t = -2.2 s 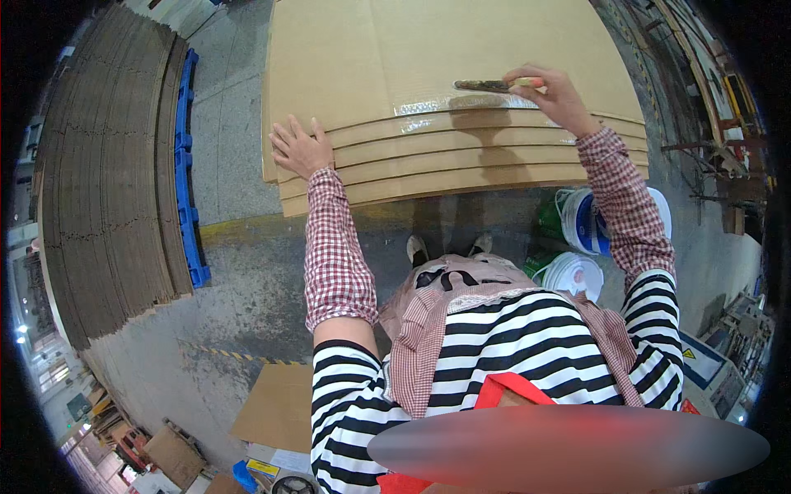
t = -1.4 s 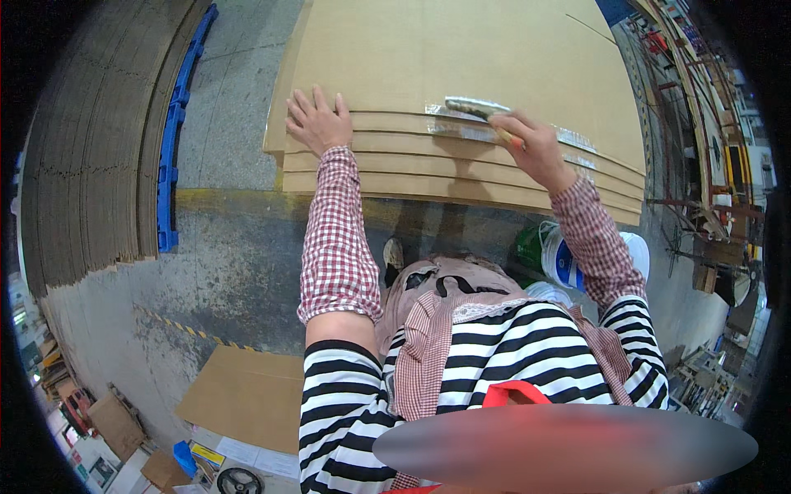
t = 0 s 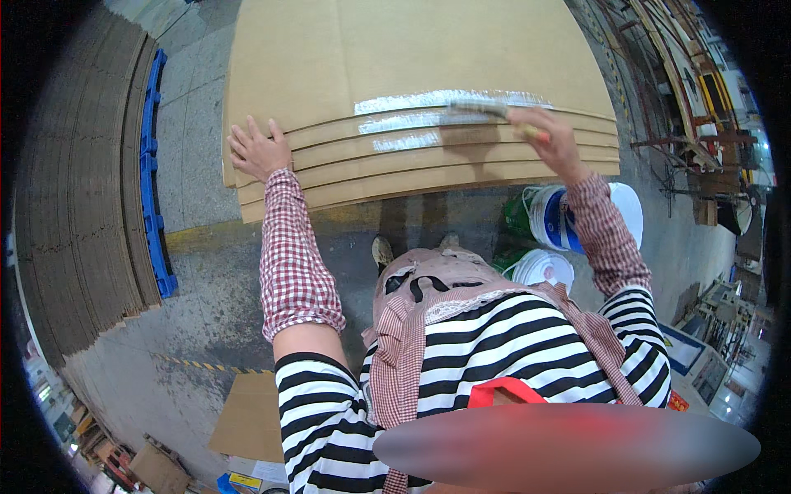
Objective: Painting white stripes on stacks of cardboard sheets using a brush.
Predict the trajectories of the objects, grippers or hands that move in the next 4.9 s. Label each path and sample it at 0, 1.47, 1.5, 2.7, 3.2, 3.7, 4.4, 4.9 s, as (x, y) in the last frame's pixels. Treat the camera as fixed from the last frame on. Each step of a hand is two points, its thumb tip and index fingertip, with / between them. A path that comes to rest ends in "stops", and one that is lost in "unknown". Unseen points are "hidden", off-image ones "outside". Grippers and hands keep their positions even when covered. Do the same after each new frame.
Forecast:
paint brush with yellow and red handle: (501, 117) (569, 179) (564, 174) (403, 180) (463, 189) (506, 163) (424, 143) (416, 203)
left hand: (271, 123)/(247, 119) (253, 131)/(231, 125) (253, 131)/(231, 125) (278, 119)/(253, 115) (268, 121)/(246, 117) (267, 134)/(253, 128) (272, 119)/(248, 117) (275, 118)/(250, 117)
right hand: (520, 139)/(514, 121) (580, 181)/(576, 166) (579, 181)/(575, 166) (410, 190)/(402, 175) (475, 190)/(473, 189) (514, 166)/(513, 166) (431, 140)/(446, 143) (410, 205)/(418, 205)

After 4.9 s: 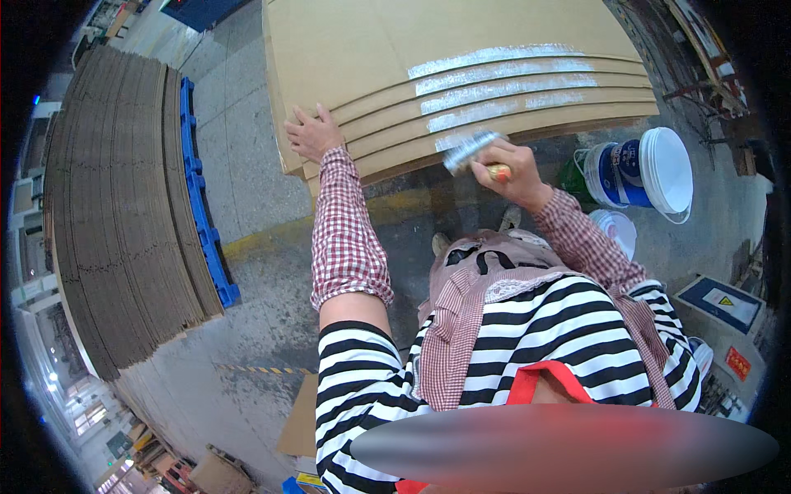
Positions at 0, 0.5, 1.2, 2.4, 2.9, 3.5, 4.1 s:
paint brush with yellow and red handle: (480, 158) (499, 154) (590, 72) (623, 109) (584, 64) (571, 131) (623, 133)
left hand: (319, 107)/(293, 110) (318, 107)/(292, 110) (309, 113)/(286, 115) (306, 116)/(282, 118) unknown
right hand: (474, 161)/(481, 160) (510, 152)/(515, 155) (603, 63)/(601, 69) (629, 117)/(625, 124) (593, 69)/(593, 75) (581, 134)/(583, 136) (634, 148)/(630, 147)

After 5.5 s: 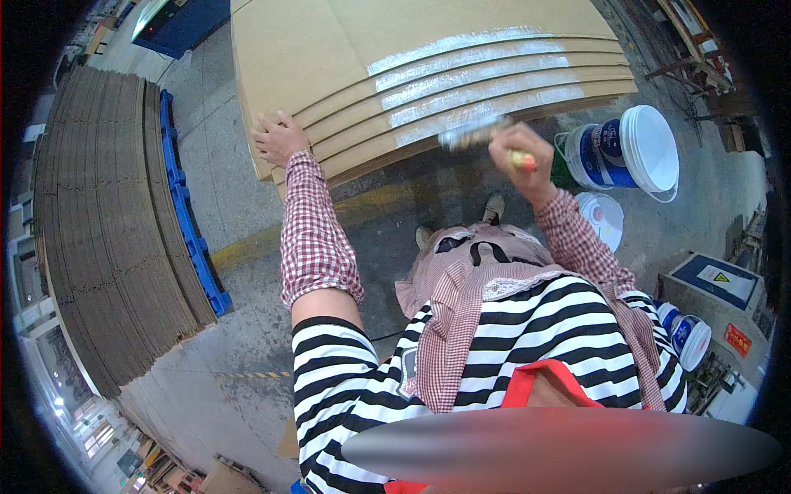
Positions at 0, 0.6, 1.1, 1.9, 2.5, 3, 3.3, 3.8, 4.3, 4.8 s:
paint brush with yellow and red handle: (489, 140) (465, 118) (450, 155) (609, 164) (646, 219) (590, 226) hidden hidden hidden hidden
staggered stack of cardboard sheets: (408, 56) (408, 56) (408, 56) (408, 56) (408, 56) (408, 56) (408, 56) outside outside outside
left hand: (281, 114)/(259, 118) (283, 114)/(260, 118) (285, 112)/(262, 116) (279, 125)/(259, 124) (253, 178)/(255, 188) (241, 171)/(239, 183) (249, 168)/(252, 176) (249, 164)/(244, 171) (239, 156)/(247, 165) (243, 144)/(248, 159)
right hand: (489, 147)/(497, 142) (463, 120)/(475, 118) (450, 152)/(458, 150) (616, 181)/(619, 177) (638, 230)/(641, 224) (577, 230)/(582, 219) (627, 117)/(631, 115) (626, 64)/(628, 74) (634, 62)/(633, 65) (627, 50)/(627, 58)

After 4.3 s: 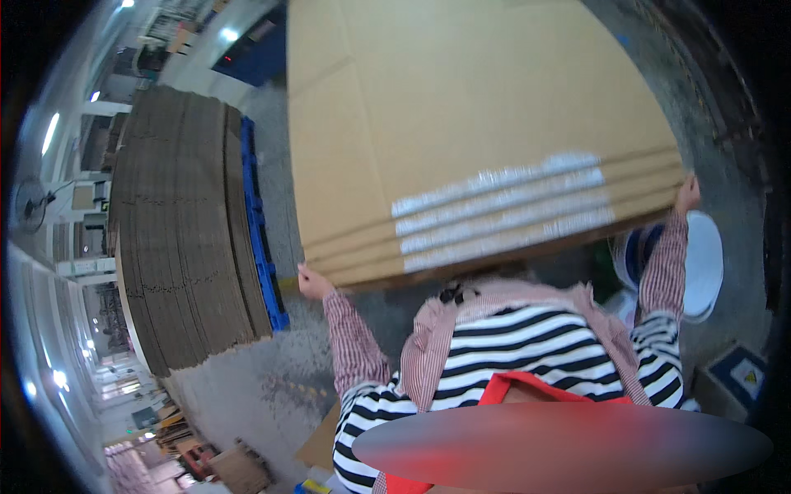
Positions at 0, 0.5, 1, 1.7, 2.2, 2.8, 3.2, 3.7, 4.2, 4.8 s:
staggered stack of cardboard sheets: (457, 123) (452, 155) (465, 136) (455, 112) (462, 159) (459, 157) (455, 168) (454, 171) (455, 165) (461, 166)
left hand: (299, 263)/(306, 266) (303, 250)/(308, 257) (301, 248)/(305, 254) (316, 255)/(313, 263) (296, 260)/(307, 261) (309, 260)/(307, 267) (305, 267)/(311, 270) (294, 278)/(307, 273) (305, 262)/(311, 271) (321, 271)/(320, 279)
right hand: (690, 170)/(689, 171) (682, 160)/(683, 165) (678, 154)/(678, 158) (671, 160)/(676, 167) (683, 159)/(683, 166) (673, 163)/(679, 164) (675, 168)/(680, 175) (686, 176)/(685, 179) (675, 170)/(676, 174) (670, 174)/(677, 174)

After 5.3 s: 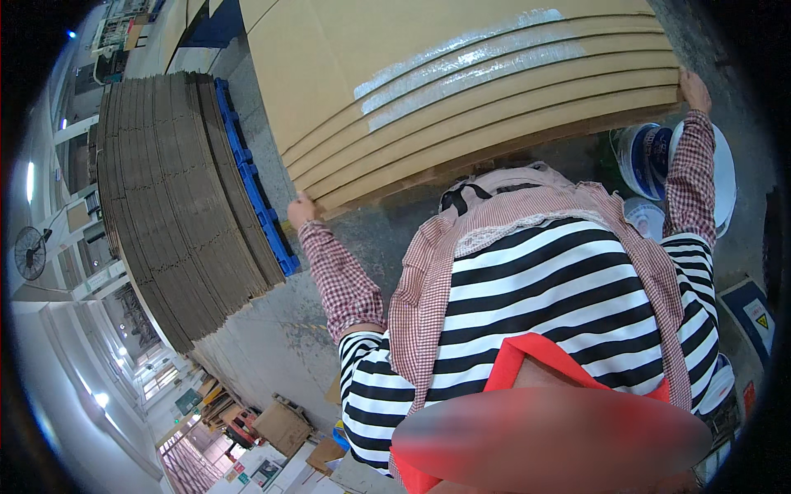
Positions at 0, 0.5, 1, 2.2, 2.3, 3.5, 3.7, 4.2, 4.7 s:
left hand: (296, 193)/(302, 202) (283, 212)/(301, 203) (293, 193)/(300, 200) (276, 211)/(292, 204) (281, 212)/(297, 205) (292, 198)/(302, 202) (295, 195)/(302, 201) (313, 199)/(313, 208) (286, 220)/(297, 210)
right hand: (677, 66)/(683, 74) (689, 77)/(687, 82) (680, 68)/(681, 78) (697, 83)/(687, 84) (697, 86)/(686, 86) (679, 78)/(679, 85) (680, 78)/(681, 85) (669, 85)/(679, 95) (697, 87)/(693, 94)

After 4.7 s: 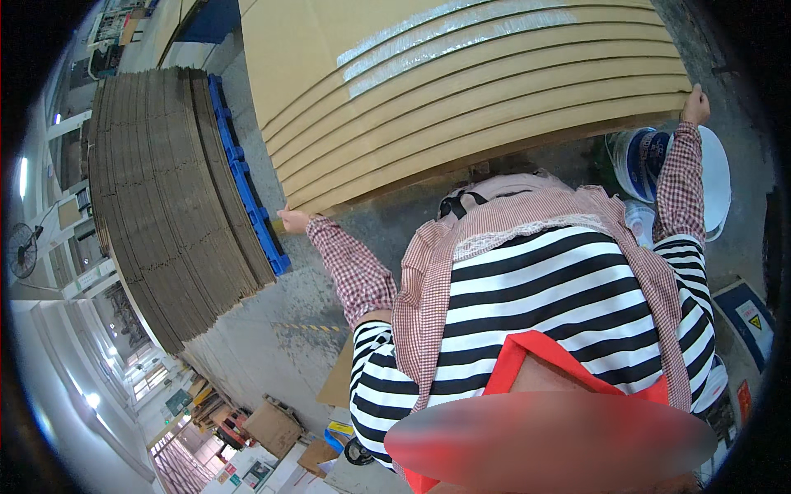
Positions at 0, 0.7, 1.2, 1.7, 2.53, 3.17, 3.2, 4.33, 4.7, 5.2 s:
staggered stack of cardboard sheets: (439, 56) (439, 62) (440, 58) (445, 55) (440, 49) (436, 75) (437, 74) (421, 52) (412, 42) (441, 10)
left hand: (280, 211)/(291, 201) (292, 196)/(300, 203) (295, 190)/(304, 200) (305, 189)/(302, 202) (278, 219)/(293, 204) (290, 189)/(297, 196) (289, 188)/(296, 195) (288, 188)/(281, 194) (294, 174)/(301, 184) (294, 181)/(292, 190)
right hand: (696, 86)/(692, 93) (697, 96)/(691, 106) (692, 94)/(690, 102) (677, 88)/(686, 93) (701, 95)/(692, 91) (682, 78)/(682, 87) (682, 76)/(682, 85) (672, 74)/(679, 71) (663, 83)/(667, 86) (669, 86)/(668, 85)

